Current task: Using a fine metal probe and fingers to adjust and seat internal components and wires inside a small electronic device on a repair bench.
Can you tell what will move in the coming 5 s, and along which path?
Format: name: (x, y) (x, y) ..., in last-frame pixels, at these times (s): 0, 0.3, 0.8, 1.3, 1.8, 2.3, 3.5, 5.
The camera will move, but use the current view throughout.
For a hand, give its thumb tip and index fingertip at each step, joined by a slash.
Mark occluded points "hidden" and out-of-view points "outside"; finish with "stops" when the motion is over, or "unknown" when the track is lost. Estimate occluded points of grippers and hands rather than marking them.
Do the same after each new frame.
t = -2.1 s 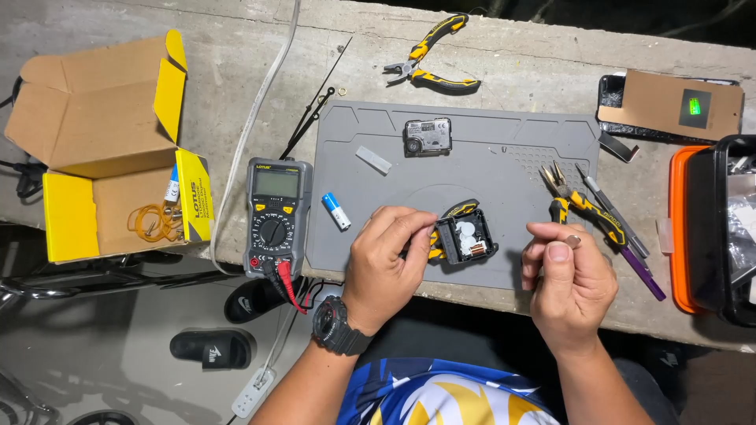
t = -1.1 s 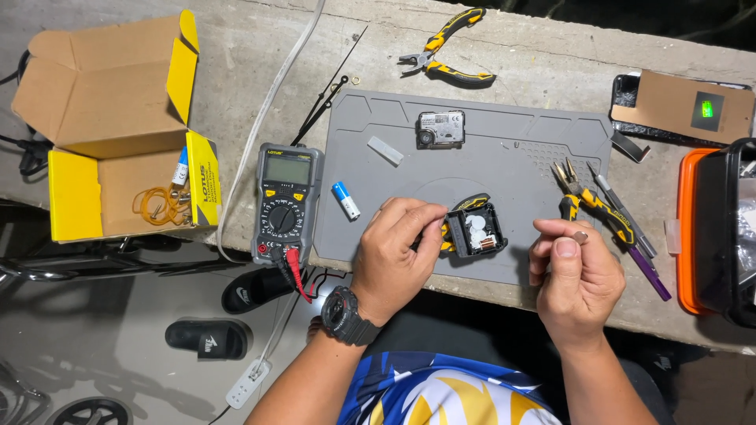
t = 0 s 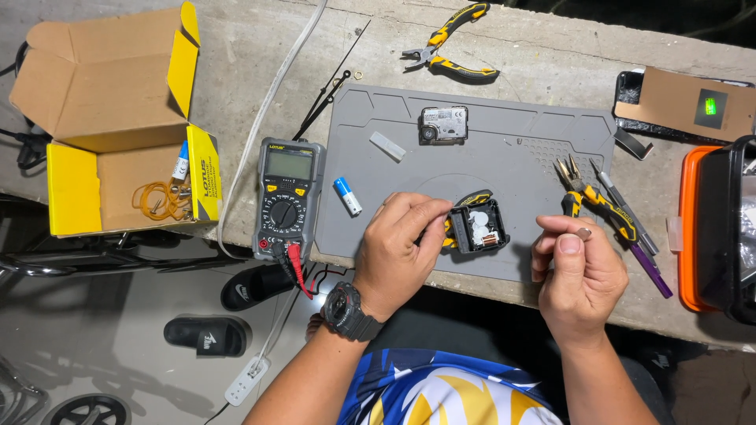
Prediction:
metal tweezers: (581, 235) (585, 237) (576, 200) (490, 181) (481, 186) (479, 186) (477, 186) (469, 189)
right hand: (568, 236)/(545, 225) (573, 237)/(549, 225) (592, 197)/(560, 192) (483, 197)/(477, 188) (476, 198)/(475, 205) (473, 199)/(469, 203) stops

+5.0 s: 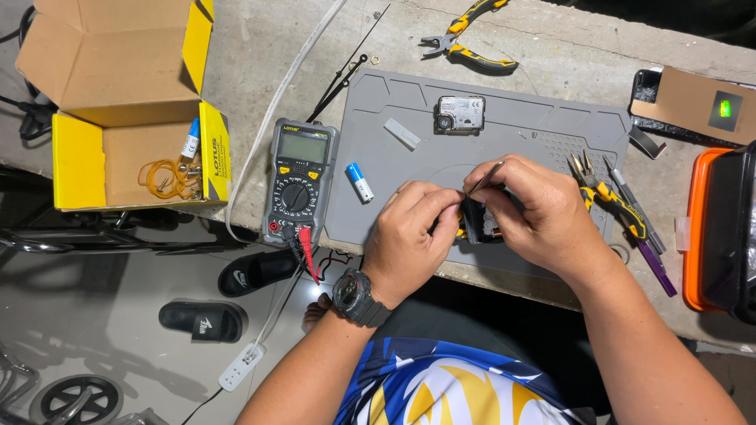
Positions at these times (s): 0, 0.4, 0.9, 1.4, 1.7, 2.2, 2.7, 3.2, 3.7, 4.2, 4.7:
metal tweezers: (483, 179) (483, 180) (485, 177) (496, 181) (511, 188) (534, 203) (537, 206) (535, 205) (543, 199) (543, 196) (551, 191)
left hand: (449, 203)/(459, 198) (449, 204)/(459, 199) (450, 206)/(457, 193) (454, 206)/(464, 200) (466, 213)/(474, 211) (483, 225)/(492, 224) (485, 228)/(495, 226) (484, 226)/(494, 226) (488, 225)/(499, 223) stops
right hand: (485, 187)/(480, 192) (486, 187)/(481, 193) (489, 183)/(482, 192) (493, 186)/(485, 192) (509, 196)/(498, 201) (524, 210)/(520, 223) (527, 214)/(521, 223) (523, 213)/(516, 220) (528, 210)/(527, 213) (539, 215)/(529, 213) (535, 210)/(537, 201)

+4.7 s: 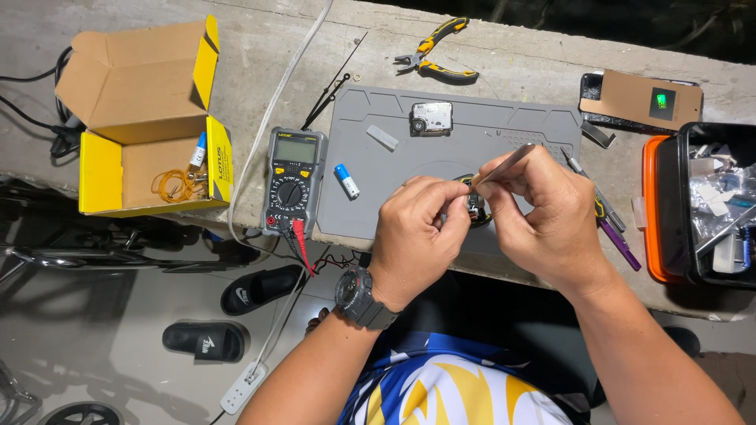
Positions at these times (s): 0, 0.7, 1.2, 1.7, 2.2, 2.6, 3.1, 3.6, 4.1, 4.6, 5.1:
metal tweezers: (502, 166) (493, 153) (496, 150) (493, 147) (595, 165) (518, 214) (515, 200) (502, 206) (500, 204) (502, 201) (505, 200)
small metal battery contact: (471, 188) (461, 182) (464, 178) (469, 177) (474, 176) (478, 175) (505, 189) (494, 194) (493, 192) (494, 189) (499, 188)
left hand: (458, 198)/(466, 195) (452, 194)/(460, 190) (451, 190)/(460, 185) (452, 179)/(460, 175) (447, 182)/(453, 173) (466, 183)/(471, 176) (492, 196)/(492, 187) (484, 196)/(489, 189) (474, 196)/(480, 184) (481, 194)/(485, 181) (482, 193)/(485, 182)
right hand: (492, 185)/(491, 176) (485, 176)/(483, 174) (481, 173)/(486, 168) (486, 161)/(487, 163) (570, 173)/(586, 155) (507, 222)/(535, 222) (514, 205)/(518, 190) (502, 209)/(503, 199) (499, 207)/(502, 198) (501, 205)/(505, 194) (499, 202)/(508, 196)

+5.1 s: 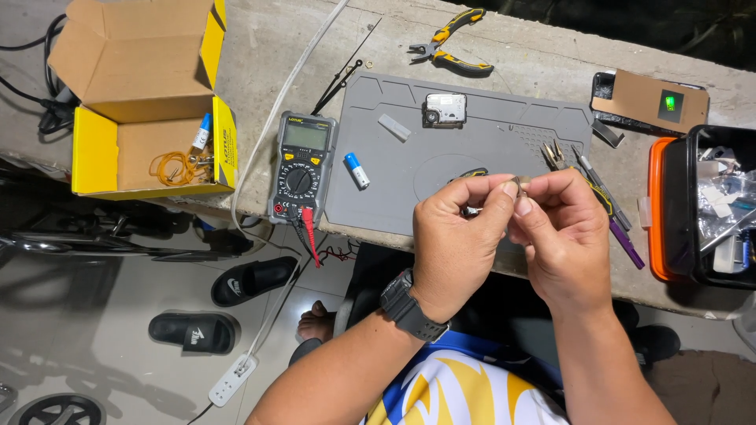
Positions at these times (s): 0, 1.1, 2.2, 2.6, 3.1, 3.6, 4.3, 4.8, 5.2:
metal tweezers: (523, 195) (525, 187) hidden hidden hidden hidden (568, 214) (541, 206) (535, 211)
small metal battery contact: (520, 182) (519, 177) (524, 173) (519, 174) (519, 179) (527, 192) (540, 212) (509, 224) (506, 225)
left hand: (504, 186)/(506, 175) (509, 183)/(515, 177) (516, 186)/(522, 173) (514, 186)/(518, 168) (515, 189)/(515, 169) (503, 180)/(516, 162) (532, 215)/(553, 200) (503, 223)/(514, 214) (503, 228)/(512, 209)
right hand: (517, 196)/(526, 191) (520, 193)/(529, 191) (539, 184)/(540, 188) (527, 180)/(531, 184) (533, 181)/(532, 187) (528, 209)/(539, 186) (547, 211)/(543, 198) (514, 221)/(508, 211) (509, 221)/(503, 214)

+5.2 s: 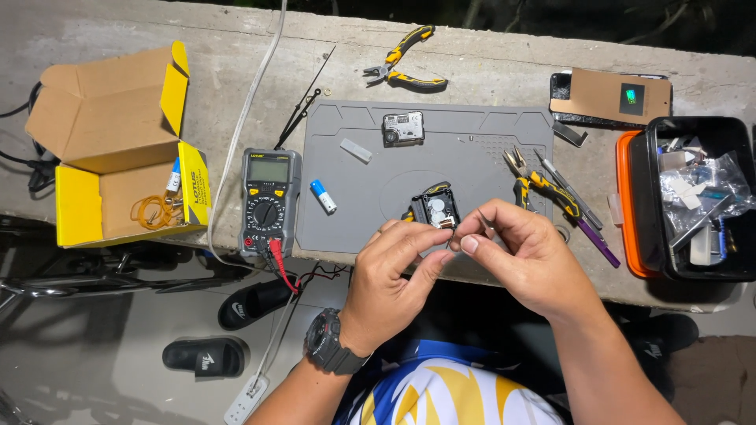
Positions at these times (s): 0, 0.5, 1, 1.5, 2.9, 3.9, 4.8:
metal tweezers: (484, 227) (479, 227) (483, 235) (504, 236) (493, 246) (485, 245) (484, 249)
small metal battery contact: (455, 244) (450, 247) (451, 254) (453, 246) (409, 204) (418, 198) (415, 198)
left hand: (449, 249)/(455, 230) (447, 249)/(448, 236) (450, 257)/(450, 244) (449, 255)/(445, 240) (409, 214)/(404, 200) (420, 206)/(416, 196) (419, 207)/(415, 198)
right hand: (460, 239)/(454, 232) (458, 242)/(450, 235) (459, 251)/(456, 243) (499, 244)/(486, 224) (491, 247)/(483, 233) (480, 250)/(474, 235) (480, 252)/(473, 237)

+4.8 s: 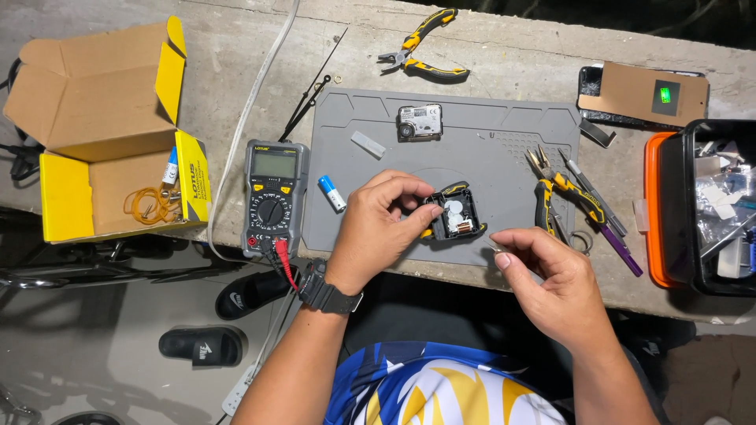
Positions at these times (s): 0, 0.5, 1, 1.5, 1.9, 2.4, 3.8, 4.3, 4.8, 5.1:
metal tweezers: (506, 255) (506, 252) (507, 254) (507, 255) (516, 250) (524, 233) (589, 258) stops
small metal battery contact: (435, 199) (434, 201) (436, 202) (436, 202) (434, 200) hidden (525, 261) (522, 263) stops
left hand: (439, 209)/(434, 199) (437, 212)/(434, 200) (439, 211)/(434, 200) (438, 212)/(434, 202) (433, 210)/(431, 192) (446, 221)/(444, 205) (529, 269)/(530, 247) (513, 277)/(521, 256) (509, 274)/(517, 257) (509, 277)/(512, 259)
right hand: (501, 258)/(494, 242) (500, 256)/(492, 242) (499, 257)/(492, 243) (501, 259)/(494, 243) (506, 249)/(502, 231) (507, 235)/(517, 217) (532, 261)/(530, 246) (641, 245)/(635, 237) (589, 249)/(585, 240) (578, 256)/(571, 229)

